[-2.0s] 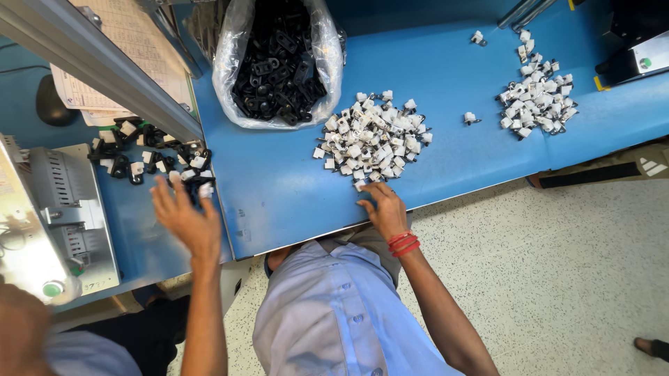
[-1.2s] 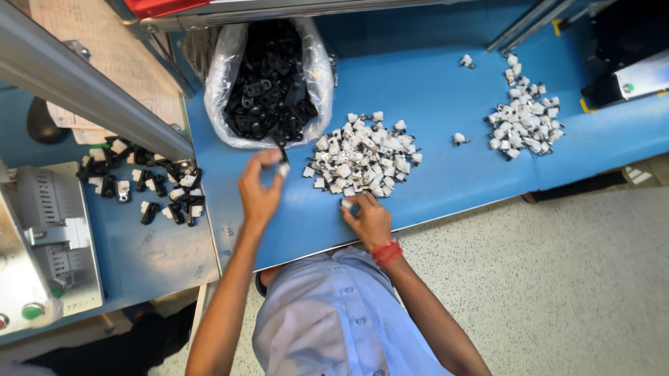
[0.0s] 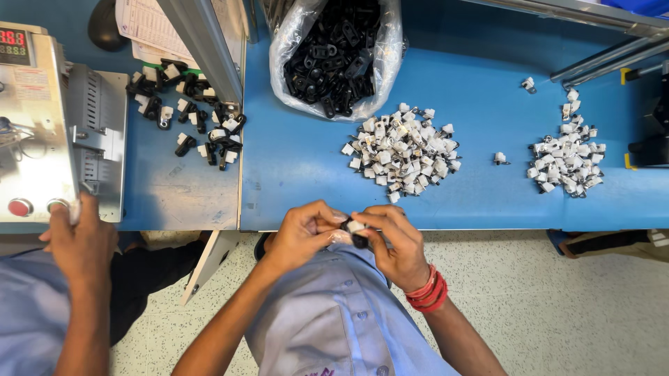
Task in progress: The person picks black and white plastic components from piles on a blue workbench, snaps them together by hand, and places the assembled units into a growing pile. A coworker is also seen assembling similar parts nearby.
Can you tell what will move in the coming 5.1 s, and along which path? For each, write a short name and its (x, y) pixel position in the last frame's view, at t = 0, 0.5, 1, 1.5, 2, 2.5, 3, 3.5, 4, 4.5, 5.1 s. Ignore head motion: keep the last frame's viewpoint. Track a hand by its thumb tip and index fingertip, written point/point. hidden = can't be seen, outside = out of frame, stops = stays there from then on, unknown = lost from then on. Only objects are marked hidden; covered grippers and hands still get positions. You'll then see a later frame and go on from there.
black plastic clip: (355, 236) (347, 212) (355, 215) (349, 204) (355, 211) (348, 205) (327, 204) (211, 142) hidden hidden hidden
white plastic component: (355, 226) (352, 221) (367, 218) (362, 217) (359, 230) (352, 222) (339, 211) (210, 151) hidden hidden hidden
left hand: (343, 235)/(340, 225) (337, 228)/(344, 220) (343, 225)/(348, 223) (342, 211)/(345, 203) (338, 221)/(349, 205) (340, 212)/(343, 202) (323, 195)/(332, 200) (207, 154)/(192, 127) (283, 144)/(270, 120) (295, 85)/(273, 72) (277, 77)/(264, 70)
right hand: (365, 227)/(357, 213) (346, 233)/(358, 212) (353, 227)/(378, 209) (348, 229)/(371, 213) (344, 248)/(364, 219) (338, 237)/(356, 213) (333, 226)/(341, 203) (354, 197)/(363, 162) (379, 78)/(417, 64) (412, 42)/(413, 47) (410, 36)/(397, 31)

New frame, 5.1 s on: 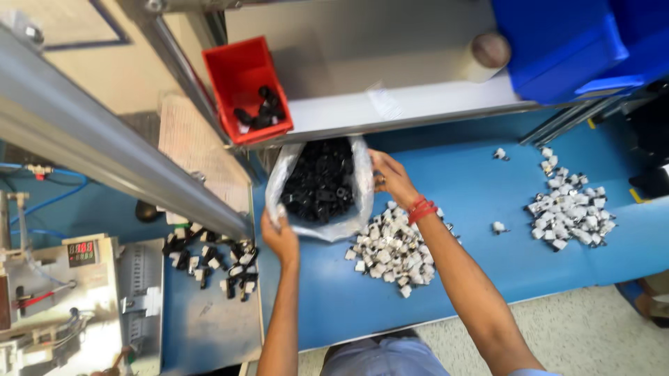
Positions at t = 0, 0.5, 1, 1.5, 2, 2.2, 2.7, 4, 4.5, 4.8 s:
clear plastic bag of black parts: (319, 186) (345, 195) (356, 182) (364, 175) (341, 188) (324, 186) (334, 176) (370, 185) (363, 185) (365, 180)
left hand: (281, 207)/(272, 203) (398, 200)/(370, 185) (368, 195)/(369, 184) (367, 190)/(369, 183) (372, 170)/(370, 169) (351, 163)/(361, 157) (376, 199)/(381, 193) (320, 158)/(305, 152) (288, 155)/(296, 164) (318, 205)/(306, 203)
right hand: (377, 163)/(369, 158) (397, 178)/(398, 158) (437, 167)/(433, 156) (445, 161)/(446, 156) (426, 174)/(427, 170) (422, 162)/(423, 156) (430, 146)/(398, 151) (426, 153)/(434, 152) (436, 144)/(425, 160) (409, 184)/(426, 191)

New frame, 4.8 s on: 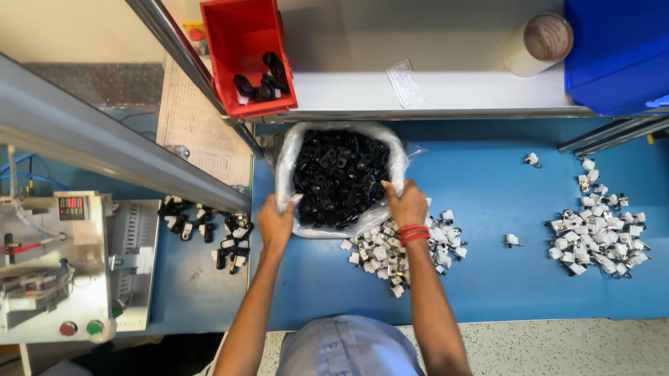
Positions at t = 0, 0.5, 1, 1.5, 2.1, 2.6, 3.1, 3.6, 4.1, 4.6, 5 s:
clear plastic bag of black parts: (341, 179) (337, 176) (333, 170) (334, 170) (338, 165) (347, 167) (339, 167) (324, 158) (321, 151) (326, 151) (334, 148)
left hand: (290, 203)/(279, 200) (263, 191)/(279, 188) (267, 186)/(273, 185) (278, 179)/(261, 172) (261, 157)/(269, 164) (288, 131)/(285, 133) (306, 141)/(280, 119) (280, 157)/(292, 158) (259, 155)/(275, 151) (287, 163)/(289, 154) (269, 154)/(271, 152)
right hand: (386, 185)/(404, 192) (413, 168)/(409, 180) (380, 182)/(384, 180) (421, 159)/(402, 161) (409, 144)/(407, 148) (404, 120)/(394, 123) (392, 136)/(393, 146) (358, 156)/(351, 151) (363, 165)/(355, 146) (359, 160)/(356, 142) (374, 135)/(365, 131)

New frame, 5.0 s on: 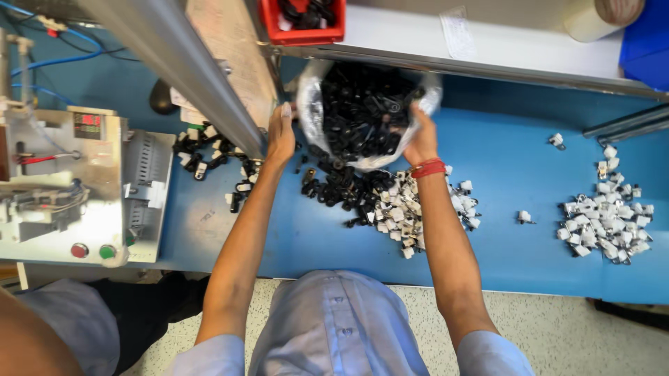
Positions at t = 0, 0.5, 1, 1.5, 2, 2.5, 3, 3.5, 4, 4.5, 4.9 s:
heap of black plastic clips: (345, 188) (345, 188) (331, 208) stops
black plastic clip: hidden hidden hidden (302, 188) (299, 181) (312, 195) (298, 208) (319, 231) (331, 232) (333, 270) (339, 264)
white plastic component: hidden hidden hidden hidden (345, 201) (354, 200) (350, 254) (341, 249) (340, 231) (345, 261) (351, 260)
left hand: (292, 109)/(293, 108) (306, 147)/(301, 131) (320, 184)/(319, 173) (311, 204)/(307, 193) (303, 189)/(303, 180) (312, 200)/(315, 187) (286, 209)/(295, 198) (320, 233)/(315, 213) (332, 243)/(328, 225) (332, 241)/(350, 256) (339, 253)/(346, 256)
right hand: (415, 103)/(403, 99) (382, 166)/(378, 160) (350, 200)/(352, 190) (341, 228)/(338, 196) (358, 206)/(349, 196) (362, 205)/(361, 195) (362, 230)/(357, 222) (346, 251)/(343, 247) (339, 237)/(340, 222) (357, 258)/(338, 251) (365, 255)/(347, 253)

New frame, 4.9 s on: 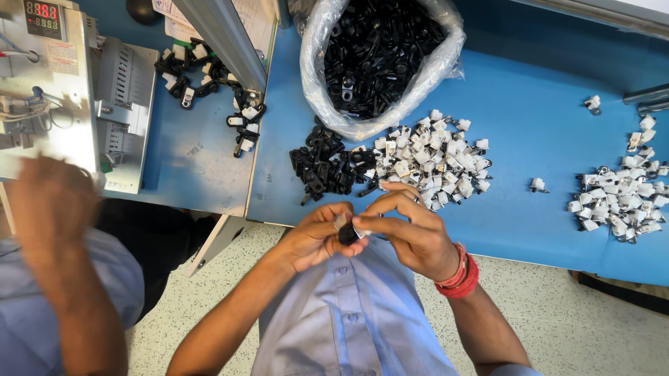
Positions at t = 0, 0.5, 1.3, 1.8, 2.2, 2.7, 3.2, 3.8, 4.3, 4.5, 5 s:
heap of black plastic clips: (328, 164) (328, 164) (328, 164) (328, 164) (328, 164) (328, 164) (328, 164) (380, 180) (371, 176) (368, 167) (346, 163)
black plastic clip: (348, 233) (357, 203) (360, 214) (380, 219) (391, 217) (317, 210) (306, 212) (242, 136) stops
white plastic component: (362, 229) (366, 210) (375, 220) (395, 238) (398, 234) (318, 228) (319, 216) (250, 136) stops
left hand: (345, 218)/(353, 222) (350, 215)/(348, 195) (350, 217)/(355, 212) (371, 218)/(369, 213) (366, 227)/(376, 208) (299, 216)/(313, 204) (300, 209)/(303, 200) (375, 193)/(378, 172) (368, 185)/(376, 170) (367, 186)/(378, 169) (394, 212)/(392, 187)
right hand: (379, 225)/(360, 222) (364, 219)/(368, 192) (372, 220)/(380, 210) (391, 245)/(392, 222) (388, 238)/(395, 219) (303, 240)/(329, 215) (331, 229)/(329, 197) (410, 195)/(409, 172) (412, 177)/(412, 160) (390, 158)/(390, 148) (392, 169)/(393, 163)

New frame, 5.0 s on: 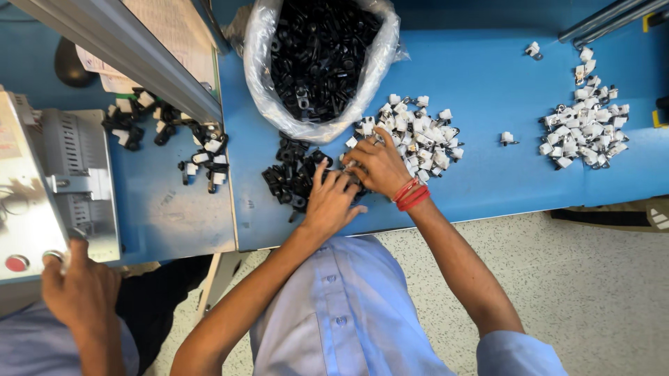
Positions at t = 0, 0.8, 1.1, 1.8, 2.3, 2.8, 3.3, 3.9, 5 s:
black plastic clip: hidden hidden (319, 180) (336, 244) (336, 216) (348, 216) (344, 219) (332, 231) (317, 222)
white plastic component: hidden (359, 195) (345, 186) (350, 235) (347, 217) (356, 219) (357, 227) (342, 243) (330, 224)
left hand: (362, 211)/(354, 188) (298, 178)/(294, 156) (321, 191)/(316, 167) (329, 232)/(333, 231) (324, 221)/(325, 202) (327, 223)/(337, 215) (329, 222)/(336, 216) (323, 220)/(329, 219) (309, 231)/(317, 210)
right hand: (349, 171)/(348, 165) (360, 202)/(359, 186) (344, 192)/(344, 173) (355, 234)/(345, 227) (346, 226)/(347, 200) (348, 227)/(366, 213) (346, 223)/(360, 215) (332, 258)/(340, 230) (327, 238)/(322, 209)

